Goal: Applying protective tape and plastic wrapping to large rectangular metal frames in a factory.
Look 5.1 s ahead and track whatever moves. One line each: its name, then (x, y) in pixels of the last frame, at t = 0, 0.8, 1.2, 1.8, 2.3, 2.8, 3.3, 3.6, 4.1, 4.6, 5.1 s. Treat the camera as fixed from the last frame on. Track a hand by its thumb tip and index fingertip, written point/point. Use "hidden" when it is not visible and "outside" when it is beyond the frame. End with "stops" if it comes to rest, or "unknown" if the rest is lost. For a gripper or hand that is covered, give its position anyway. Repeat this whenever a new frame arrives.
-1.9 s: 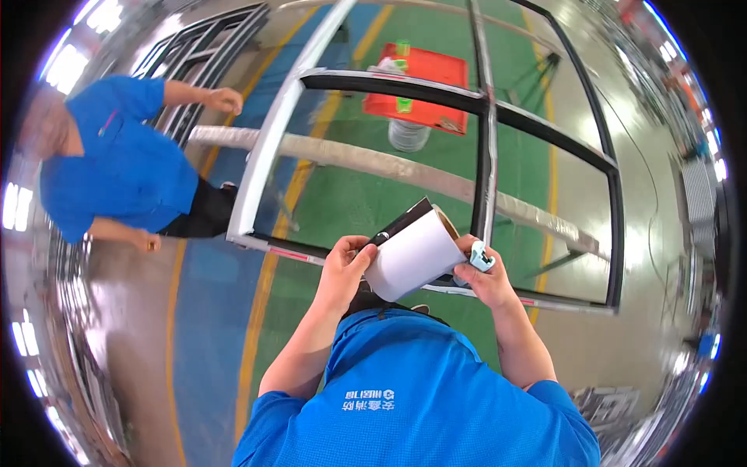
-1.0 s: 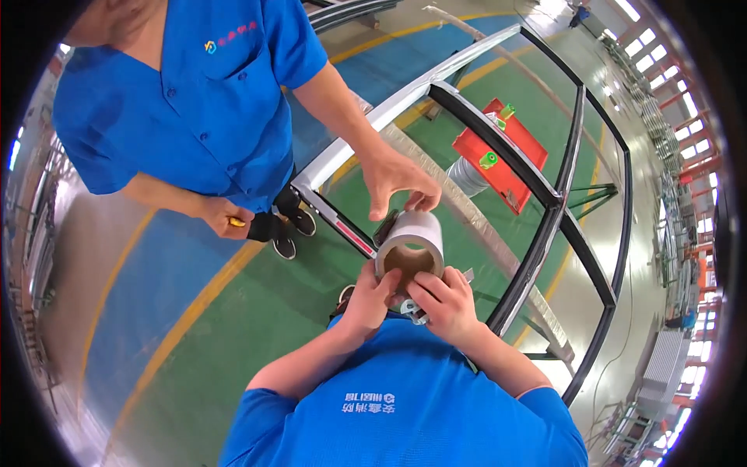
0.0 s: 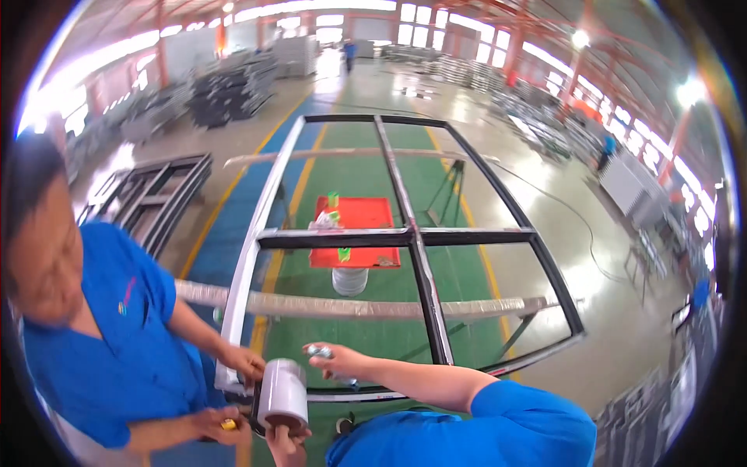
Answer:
roll of silver-white protective tape: (282, 395) (262, 391) (298, 405) (362, 405) (477, 410) (563, 364) (595, 322) (589, 307) (587, 307) (583, 312) (580, 314)
light blue utility knife: (323, 354) (276, 355) (314, 368) (387, 375) (498, 377) (571, 337) (602, 300) (594, 285) (585, 285) (579, 291) (577, 292)
strip of silver protective film: hidden hidden hidden hidden (416, 421) (532, 380) (570, 341) (568, 325) (563, 323) (557, 329) (552, 331)
left hand: (285, 427)/(282, 415) (283, 424)/(269, 414) (319, 427)/(302, 421) (369, 423)/(361, 422) (482, 426)/(474, 423) (573, 376)/(562, 378) (609, 327)/(598, 327) (598, 314)/(593, 313) (588, 322)/(588, 318) (583, 328)/(588, 323) (581, 329)/(582, 324)
right hand: (309, 361)/(305, 351) (264, 368)/(278, 373) (302, 382)/(313, 383) (369, 384)/(371, 382) (488, 390)/(484, 386) (570, 347)/(558, 344) (598, 306)/(591, 303) (592, 293)/(587, 291) (584, 295)/(583, 292) (579, 301)/(575, 300) (577, 302)/(573, 301)

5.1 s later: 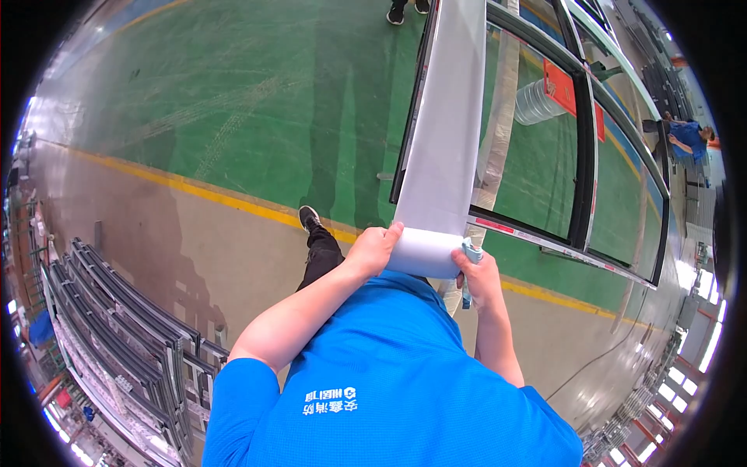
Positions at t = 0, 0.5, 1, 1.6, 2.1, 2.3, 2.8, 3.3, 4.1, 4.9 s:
roll of silver-white protective tape: (425, 252) (425, 226) (429, 220) (419, 215) (409, 215) (410, 217) (414, 217) (421, 218) (421, 220) (419, 231)
light blue utility knife: (469, 266) (463, 240) (445, 201) (438, 196) (431, 192) (429, 191) (449, 195) (500, 196) (483, 195) (446, 199)
strip of silver protective film: (446, 117) (438, 87) (465, 68) (455, 64) (449, 58) (454, 64) (453, 66) (449, 77) (445, 77) (445, 94)
left hand: (400, 223)/(401, 251) (406, 187)/(398, 222) (421, 175)/(415, 196) (413, 179)/(400, 203) (408, 179)/(396, 198) (410, 177)/(405, 199) (411, 178)/(399, 204) (412, 179)/(396, 216) (411, 176)/(398, 213) (405, 212)/(395, 226)
right hand: (453, 251)/(455, 257) (447, 237)/(455, 244) (427, 186)/(423, 184) (467, 198)/(468, 194) (445, 198)/(444, 198) (419, 197)/(417, 197) (440, 196)/(434, 190) (497, 189)/(487, 189) (479, 200)/(477, 173) (452, 212)/(450, 191)

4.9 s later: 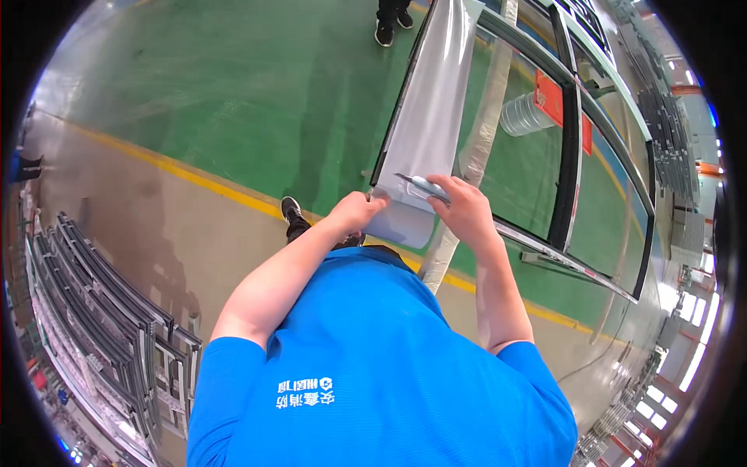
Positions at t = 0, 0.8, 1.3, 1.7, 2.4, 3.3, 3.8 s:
roll of silver-white protective tape: (399, 222) (402, 224) (400, 227) (397, 230) (407, 339) (406, 323) (414, 317)
light blue utility knife: (427, 188) (445, 204) (480, 234) (436, 251) (397, 373) (403, 355) (405, 339)
strip of silver protective film: (434, 93) (433, 98) (429, 103) (430, 108) (430, 79) stops
left hand: (386, 202)/(375, 216) (390, 202)/(376, 217) (383, 208)/(374, 229) (376, 212)/(359, 215) (374, 208)/(411, 184) (365, 187)/(405, 176) (383, 170)/(423, 155)
right hand: (432, 201)/(432, 180) (455, 214)/(448, 197) (468, 251)/(475, 249) (412, 245)/(418, 254) (398, 359)/(400, 366) (403, 341)/(402, 345) (402, 327)/(398, 332)

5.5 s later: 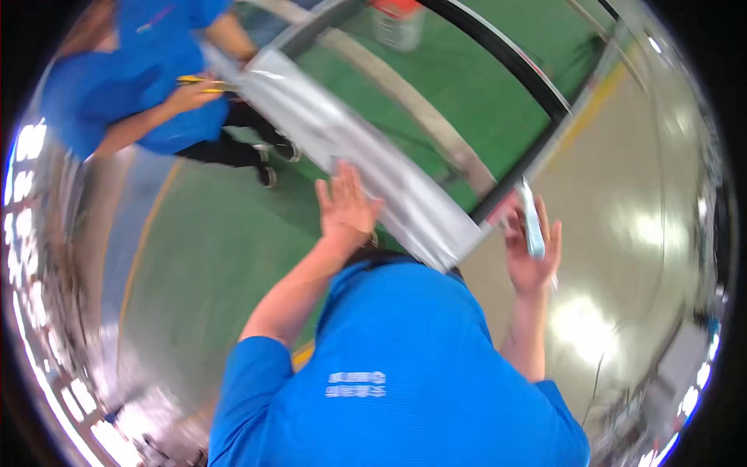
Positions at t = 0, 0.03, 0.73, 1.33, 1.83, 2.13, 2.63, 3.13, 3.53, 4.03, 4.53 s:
light blue utility knife: (531, 222) (537, 226) (513, 270) (488, 263) (492, 249) (533, 235) (517, 246) (547, 281) (533, 318) (469, 362) (445, 368)
strip of silver protective film: (338, 146) (338, 146) (338, 146) (338, 146) (338, 146) (338, 146) (338, 146) (343, 163) (333, 162) (354, 200) (354, 199)
left hand: (377, 199)/(350, 168) (379, 202)/(353, 169) (435, 267)/(441, 213) (437, 266)/(441, 211) (438, 265)/(440, 210) (438, 265)/(441, 209) (403, 249)/(400, 249) (457, 216)/(456, 213) (433, 238)/(428, 236) (411, 245)/(407, 246) (411, 246)/(402, 251)
right hand: (558, 233)/(539, 204) (560, 237)/(542, 205) (508, 263)/(511, 260) (479, 256)/(483, 257) (483, 243)/(484, 248) (521, 228)/(523, 231) (509, 238)/(513, 240) (546, 274)/(545, 275) (535, 310)/(531, 311) (476, 355)/(470, 355) (450, 361)/(447, 364)

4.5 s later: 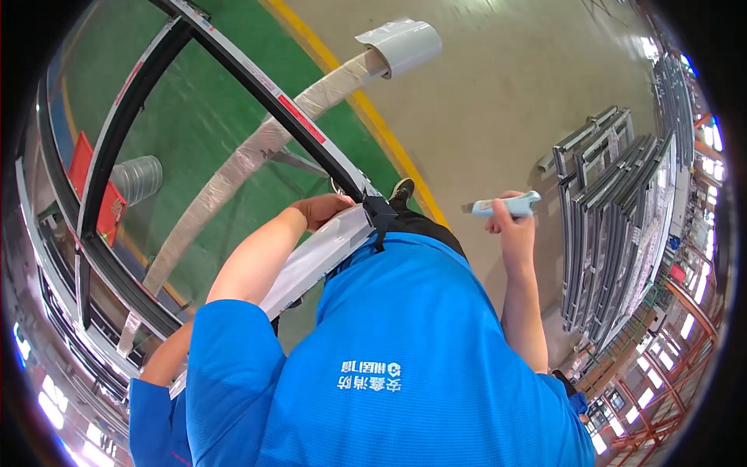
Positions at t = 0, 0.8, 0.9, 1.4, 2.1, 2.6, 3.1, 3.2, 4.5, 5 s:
light blue utility knife: (503, 207) (398, 214) (400, 215) (416, 201) (390, 195) (426, 156) (439, 167) (432, 165) (474, 97) (435, 42)
strip of silver protective film: (306, 263) (311, 264) (312, 266) (313, 267) (309, 280) (255, 311) (256, 311) (252, 322) (272, 298) (273, 300)
left hand: (356, 210)/(360, 220) (368, 212)/(377, 224) (368, 213)/(377, 225) (368, 220)/(376, 227) (382, 222)/(365, 209) (391, 204)/(356, 205) (382, 241)/(351, 217) (359, 261)/(335, 231) (382, 222)/(341, 209) (389, 195)/(336, 214)
right hand: (496, 201)/(499, 201) (391, 221)/(401, 219) (394, 221)/(404, 219) (400, 217)/(426, 211) (380, 210)/(395, 198) (403, 165)/(418, 169) (423, 174)/(436, 179) (416, 176)/(428, 177) (456, 105)/(463, 111) (425, 48)/(430, 49)

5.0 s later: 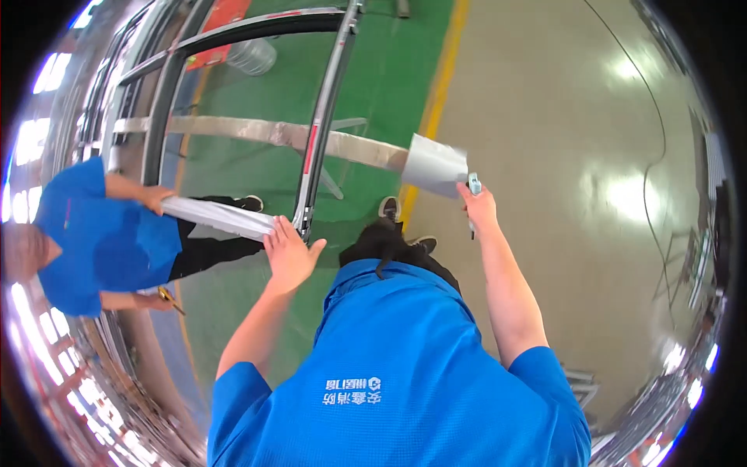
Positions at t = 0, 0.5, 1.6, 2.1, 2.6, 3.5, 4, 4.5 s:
roll of silver-white protective tape: (435, 167) (439, 165) (498, 107) (406, 108) (390, 114) (422, 110) (494, 25) outside
light blue utility knife: (474, 190) (480, 183) (516, 83) (405, 55) (345, 98) (377, 94) (460, 27) outside
left hand: (321, 242)/(282, 216) (399, 180)/(391, 156) (501, 144)/(480, 140) (444, 130)/(421, 134) (426, 125)/(414, 147) (447, 138)/(445, 151) (518, 66)/(503, 76) (547, 10)/(539, 17)
right hand: (460, 187)/(466, 192) (465, 189)/(471, 194) (520, 103)/(511, 99) (417, 73)/(417, 69) (365, 100)/(363, 98) (399, 97)/(392, 100) (478, 33)/(466, 35) outside

